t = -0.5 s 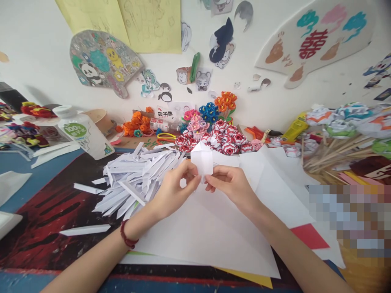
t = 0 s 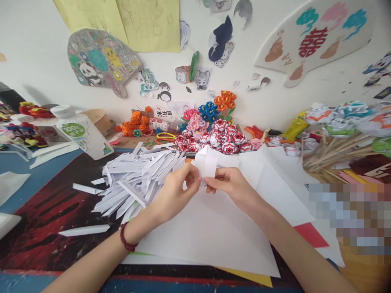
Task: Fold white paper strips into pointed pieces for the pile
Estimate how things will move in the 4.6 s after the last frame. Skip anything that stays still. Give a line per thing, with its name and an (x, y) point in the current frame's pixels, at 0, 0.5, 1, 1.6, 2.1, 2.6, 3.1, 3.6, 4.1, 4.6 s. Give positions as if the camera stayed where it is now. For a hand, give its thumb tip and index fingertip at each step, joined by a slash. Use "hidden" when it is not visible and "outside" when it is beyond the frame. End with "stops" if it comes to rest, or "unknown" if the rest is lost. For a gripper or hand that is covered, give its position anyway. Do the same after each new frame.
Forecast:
left hand: (199, 179)/(199, 181) (199, 179)/(200, 181) (199, 180)/(200, 182) (201, 179)/(201, 181) (202, 177)/(199, 171) (202, 175)/(198, 181) (203, 176)/(198, 180) (205, 179)/(203, 185) (204, 179)/(201, 185) (202, 179)/(200, 186)

